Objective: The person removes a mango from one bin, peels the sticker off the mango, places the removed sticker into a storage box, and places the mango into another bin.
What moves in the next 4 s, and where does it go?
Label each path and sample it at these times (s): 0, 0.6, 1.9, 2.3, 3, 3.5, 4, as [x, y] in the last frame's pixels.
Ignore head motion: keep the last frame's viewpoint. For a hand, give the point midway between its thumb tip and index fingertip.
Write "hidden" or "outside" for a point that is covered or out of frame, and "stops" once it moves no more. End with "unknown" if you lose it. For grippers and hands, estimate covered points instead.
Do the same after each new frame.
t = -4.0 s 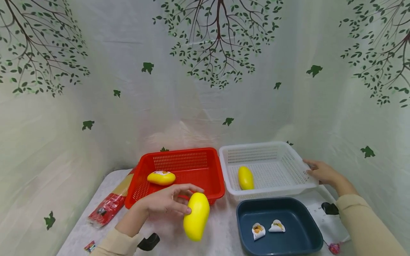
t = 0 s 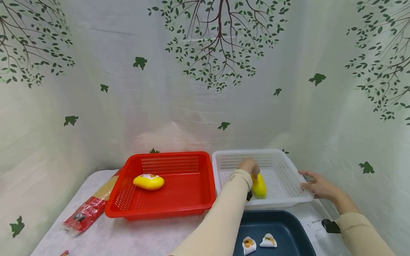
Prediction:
right hand: [294, 178] [294, 178] [291, 175] [286, 174] [267, 175] [251, 177] [230, 180]

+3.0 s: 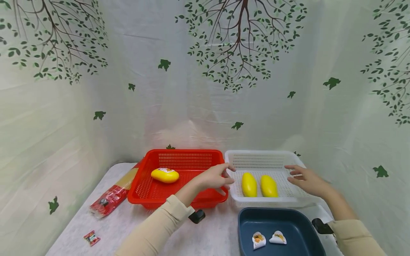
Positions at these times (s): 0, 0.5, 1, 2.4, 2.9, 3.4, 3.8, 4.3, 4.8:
yellow mango: [165, 175] [165, 175] [165, 175] [165, 175] [165, 175] [165, 175] [165, 175] [166, 181] [171, 181]
white and orange fruit sticker: [166, 170] [166, 170] [166, 170] [166, 170] [166, 170] [166, 170] [166, 170] [164, 178] [169, 178]
left hand: [230, 177] [219, 180] [196, 180] [134, 167] stops
right hand: [279, 174] [263, 175] [243, 176] [181, 173] [167, 167] [163, 166] [161, 172] [162, 179] [167, 179]

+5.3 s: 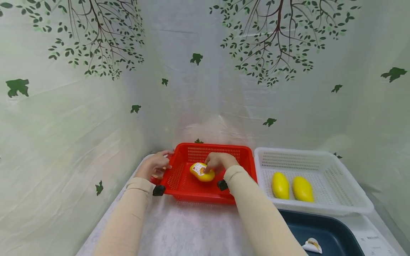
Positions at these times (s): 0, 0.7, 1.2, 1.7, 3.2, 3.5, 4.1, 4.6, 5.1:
yellow mango: [202, 172] [207, 171] [208, 175] [212, 188] [221, 243] [219, 242] stops
white and orange fruit sticker: [201, 169] [205, 168] [207, 173] [211, 187] [219, 242] [219, 241] [220, 239] [217, 234] [219, 234]
left hand: [166, 160] [166, 160] [166, 160] [165, 161] [166, 162] [163, 163] [170, 192] [186, 213] [207, 226]
right hand: [198, 169] [203, 169] [205, 172] [209, 185] [217, 235] [215, 233] [212, 230] [218, 219] [219, 230]

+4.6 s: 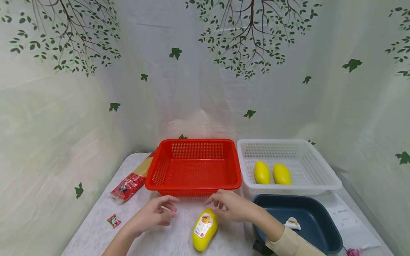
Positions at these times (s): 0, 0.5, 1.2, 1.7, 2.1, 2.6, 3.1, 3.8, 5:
white and orange fruit sticker: [204, 225] [205, 225] [211, 228] stops
left hand: [171, 208] [193, 218] [200, 220] stops
right hand: [203, 211] [205, 221] [205, 220] [206, 222] [207, 223] [205, 222] [204, 218] stops

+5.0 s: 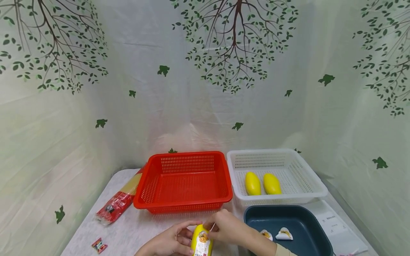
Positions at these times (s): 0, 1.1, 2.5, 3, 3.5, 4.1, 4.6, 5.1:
white and orange fruit sticker: [202, 244] [203, 246] [202, 252] [201, 254] [202, 254] [233, 235] [287, 219] [303, 234]
left hand: [192, 235] [192, 236] [194, 233] [193, 232] [193, 231] [187, 224] stops
right hand: [197, 233] [200, 237] [201, 250] [201, 249] [201, 251] [232, 231] [281, 218] [297, 232]

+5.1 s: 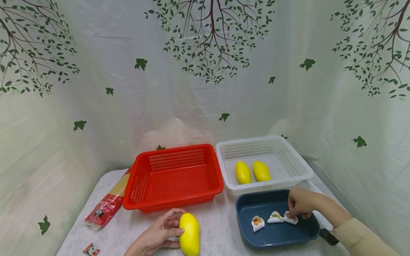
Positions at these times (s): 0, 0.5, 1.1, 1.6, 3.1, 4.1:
yellow mango: [190, 235] [189, 234] [189, 234] [189, 234] [208, 201] [223, 166]
left hand: [180, 221] [179, 220] [179, 221] [180, 220] [201, 188] [217, 155]

